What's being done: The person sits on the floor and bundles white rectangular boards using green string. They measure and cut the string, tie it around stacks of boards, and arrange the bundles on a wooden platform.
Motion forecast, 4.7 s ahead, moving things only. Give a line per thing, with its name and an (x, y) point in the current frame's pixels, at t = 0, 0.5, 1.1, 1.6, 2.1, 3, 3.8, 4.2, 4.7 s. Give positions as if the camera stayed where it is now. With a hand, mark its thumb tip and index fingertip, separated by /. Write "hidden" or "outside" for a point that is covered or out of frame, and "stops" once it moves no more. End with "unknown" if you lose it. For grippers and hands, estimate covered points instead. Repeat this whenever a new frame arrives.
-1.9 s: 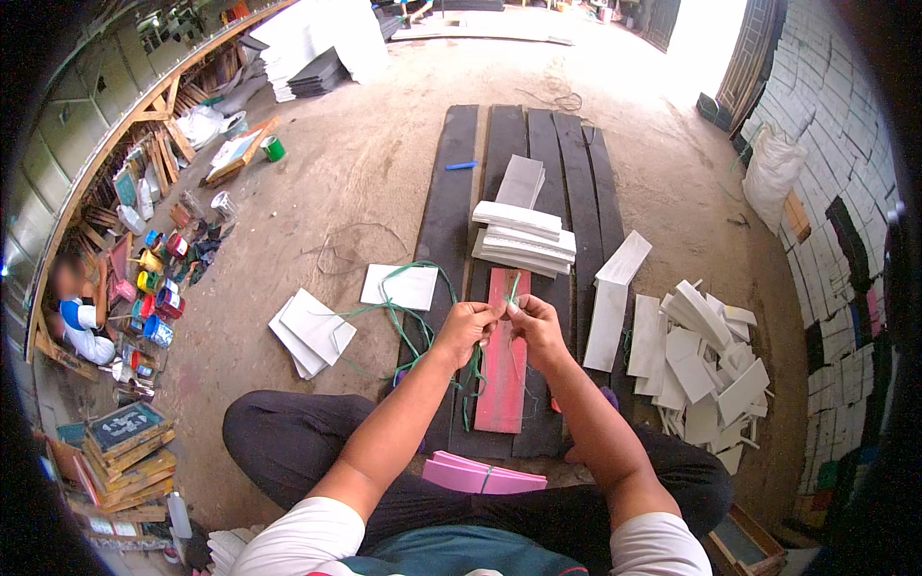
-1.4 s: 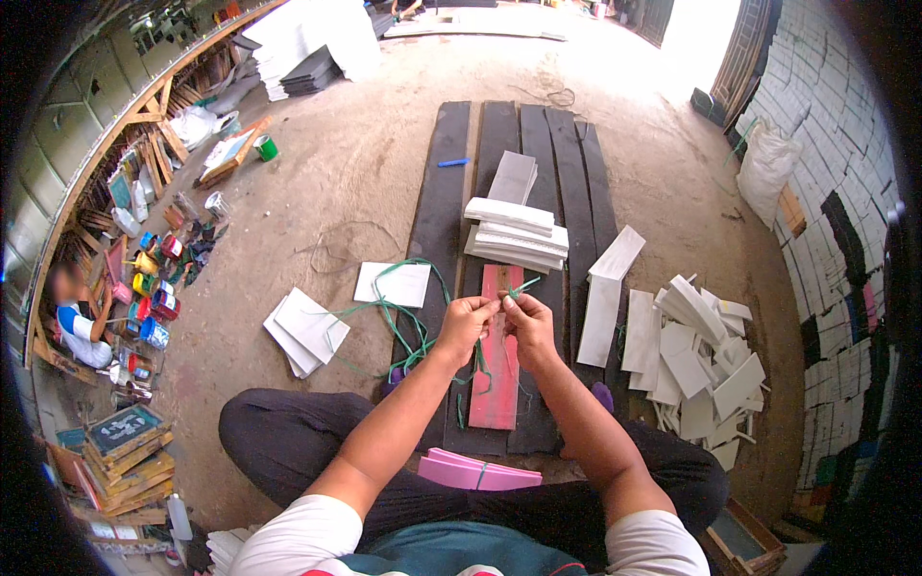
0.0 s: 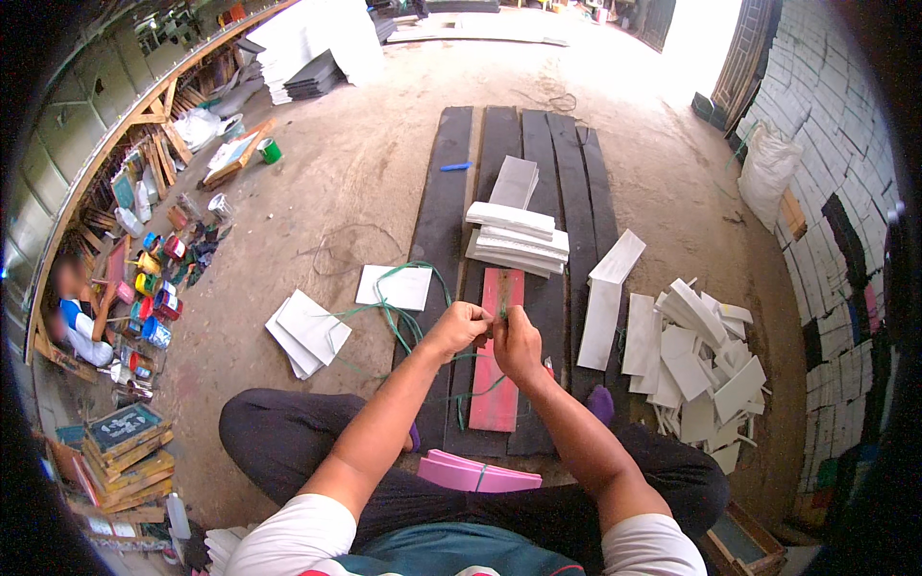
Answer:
green string: (491, 328) (499, 314) (502, 313) (504, 315) (501, 321) (501, 323) (505, 329) (516, 325) (531, 315)
left hand: (493, 321)/(495, 327) (494, 310)/(498, 313) (501, 317)/(501, 316) (503, 316)/(503, 317) (498, 313)/(499, 317) (498, 316)/(501, 314) (502, 314)/(495, 324) (510, 324)/(500, 345) (533, 351)/(528, 341)
right hand: (494, 322)/(506, 321) (505, 305)/(507, 316) (510, 312)/(508, 314) (510, 312)/(509, 311) (499, 319)/(501, 323) (506, 316)/(507, 324) (507, 323)/(515, 322) (525, 314)/(532, 313) (543, 278)/(537, 288)

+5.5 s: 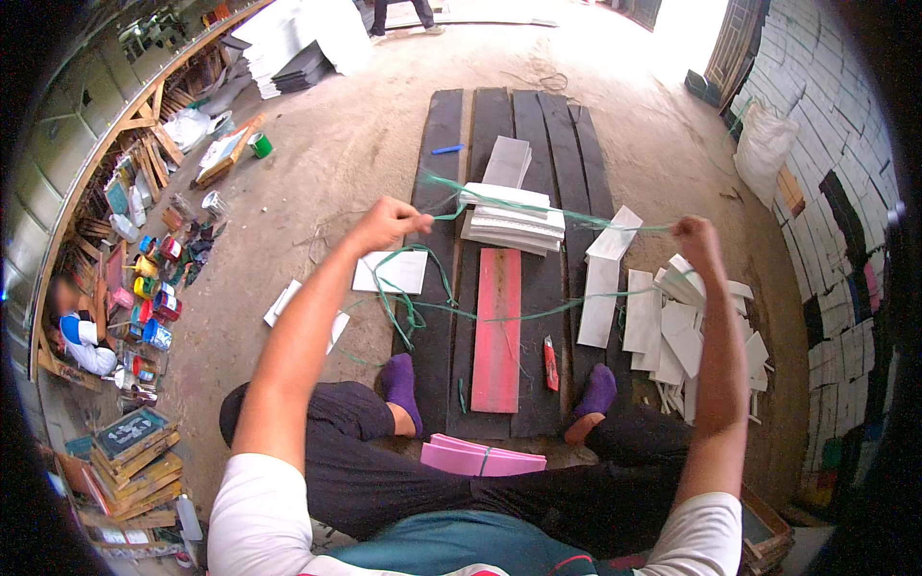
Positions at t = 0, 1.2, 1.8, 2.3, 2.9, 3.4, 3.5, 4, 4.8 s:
green string: (562, 216) (533, 329) (511, 306) (496, 241) (537, 315) (548, 310) stops
stack of wide white boards: (285, 305) (285, 305) (285, 305) (285, 305) (285, 305) (285, 305) (285, 305) (299, 330) (242, 297)
left hand: (427, 218)/(422, 227) (448, 308)/(440, 307) (443, 300)/(434, 309) (318, 230)/(304, 240) (348, 275)/(334, 274) (325, 346)/(302, 353) (323, 355)/(298, 372) (327, 358)/(306, 379) (266, 317)/(256, 340)
right hand: (677, 228)/(679, 232) (605, 317)/(615, 284) (558, 296)/(560, 302) (680, 253)/(681, 260) (632, 308)/(638, 309) (494, 325)/(496, 303) (466, 334)/(467, 311) (448, 349)/(450, 334) (419, 344)/(430, 337)

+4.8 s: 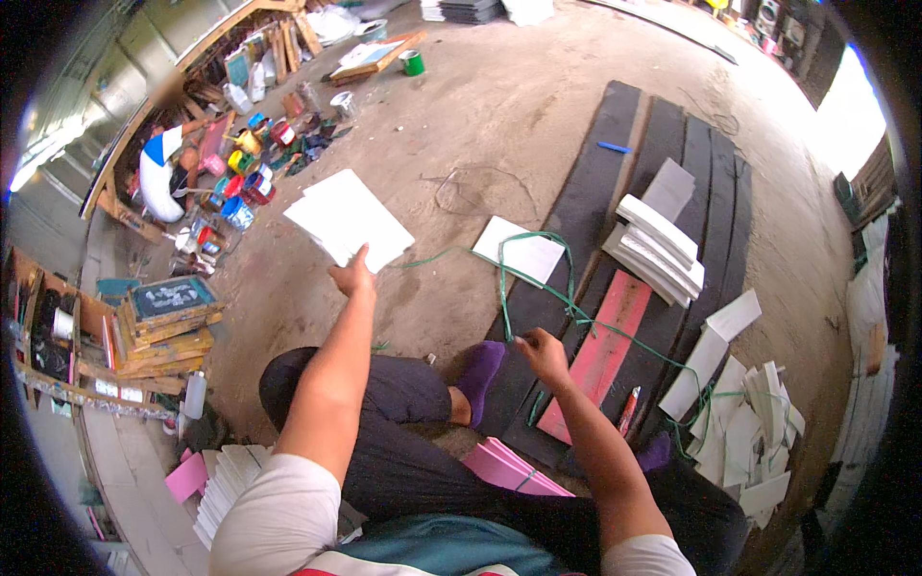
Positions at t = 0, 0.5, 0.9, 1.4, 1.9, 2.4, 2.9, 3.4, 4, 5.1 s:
stack of wide white boards: (349, 222) (541, 293) (525, 297) (514, 312) (544, 328) (545, 321) (554, 332) (548, 327) (592, 349) (580, 385)
wide white board: hidden (551, 286) (563, 286) (568, 218) stops
narrow white boards: (658, 228) (658, 228) (658, 228) (658, 228) (658, 228) (658, 228) (658, 228) (658, 228) (658, 228) (677, 212)
left hand: (365, 247)/(344, 265) (547, 331)/(506, 323) (520, 324)/(504, 331) (509, 336)/(492, 343) (525, 346)/(514, 352) (522, 338)/(520, 346) (537, 343)/(536, 352) (533, 339)/(531, 348) (576, 368)/(567, 352) (597, 378)/(596, 335)
right hand: (518, 340)/(529, 335) (554, 340)/(591, 328) (576, 324)/(595, 324) (568, 299)/(585, 294) (614, 345)/(637, 336) (598, 348)/(613, 343) (620, 342)/(632, 342) (616, 347)/(636, 345) (618, 353)/(634, 349) (687, 246)/(696, 241)

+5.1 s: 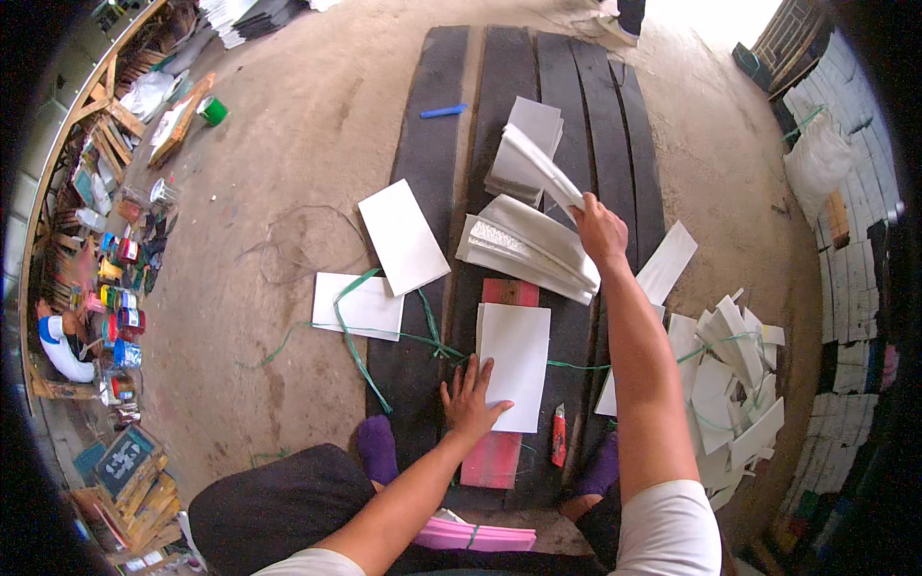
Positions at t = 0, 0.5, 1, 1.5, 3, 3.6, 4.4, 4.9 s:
narrow white boards: (545, 170) (512, 324) (529, 352) (525, 358) (508, 370) hidden hidden hidden
narrow white board: hidden (548, 251) (548, 251) (548, 251) (547, 307) (511, 362) (512, 362) hidden
textured white board: hidden hidden hidden hidden (496, 244) (496, 244) (566, 237) (523, 367)
left hand: (510, 405)/(490, 360) (476, 342)/(494, 335) (471, 371)/(473, 366) (481, 362)/(476, 354) (497, 370)/(478, 348) (497, 372)/(478, 350) (499, 373)/(482, 350) (485, 366)/(480, 347)
right hand: (572, 210)/(585, 197) (550, 348)/(547, 335) (571, 364)/(583, 359) (538, 381)/(561, 356) (570, 346)/(584, 324) (535, 368)/(553, 348) (593, 292)/(601, 268) (538, 403)/(557, 380)

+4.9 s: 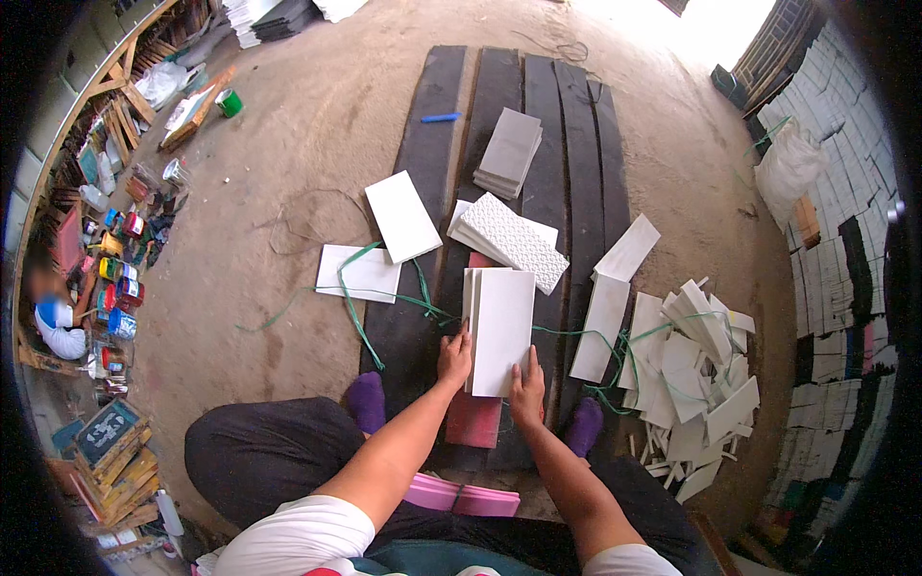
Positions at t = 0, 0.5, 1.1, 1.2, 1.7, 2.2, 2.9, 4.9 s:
textured white board: (516, 242) (516, 242) (512, 246) (530, 223) (497, 330) stops
narrow white board: hidden hidden hidden hidden (511, 248) (507, 248) (543, 217) (646, 225)
left hand: (468, 335)/(464, 319) (481, 347)/(466, 339) (480, 347)/(465, 330) (481, 347)/(464, 326) (465, 334)/(458, 318) (505, 342)/(487, 311) (503, 344)/(487, 311) (502, 350)/(486, 318)
right hand: (516, 366)/(534, 346) (534, 317)/(544, 288) (551, 269)/(552, 254) (563, 272)/(566, 259) (510, 376)/(525, 357) (535, 307)/(543, 274) (565, 264)/(567, 255) (536, 275)/(548, 261)

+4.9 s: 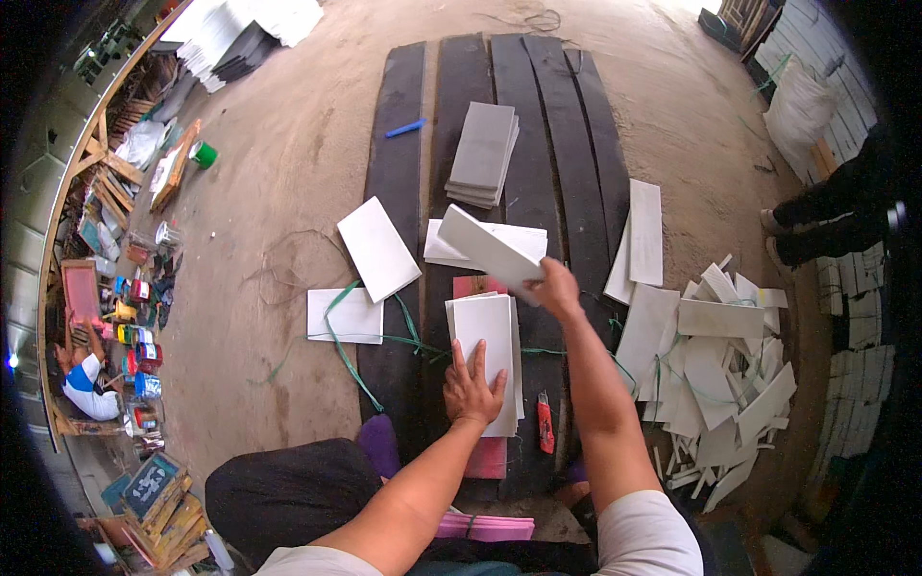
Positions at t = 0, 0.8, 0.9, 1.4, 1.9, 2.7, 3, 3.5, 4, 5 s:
narrow white board: (493, 253) (680, 276) stops
narrow white board: (516, 242) (516, 242) (472, 234) (490, 191) (548, 198) (506, 227) (559, 225) (642, 266) (707, 294) (707, 294)
narrow white board: hidden hidden hidden (497, 237) (497, 237) (489, 232) (565, 292) (621, 319) (671, 325) (671, 325)
left hand: (502, 374)/(480, 342) (502, 368)/(480, 337) (503, 369)/(481, 338) (502, 370)/(480, 339) (503, 370)/(480, 338) (504, 370)/(479, 339) (502, 369)/(479, 337) (499, 366)/(477, 334) (483, 359)/(462, 329) (481, 355)/(458, 342)
right hand: (533, 284)/(544, 266) (538, 292)/(550, 251) (519, 277)/(527, 233) (554, 227)/(555, 218) (585, 232)/(591, 231) (531, 284)/(538, 246) (581, 261)/(581, 258) (641, 298)/(635, 299) (594, 340)/(614, 327) (498, 354)/(517, 337)

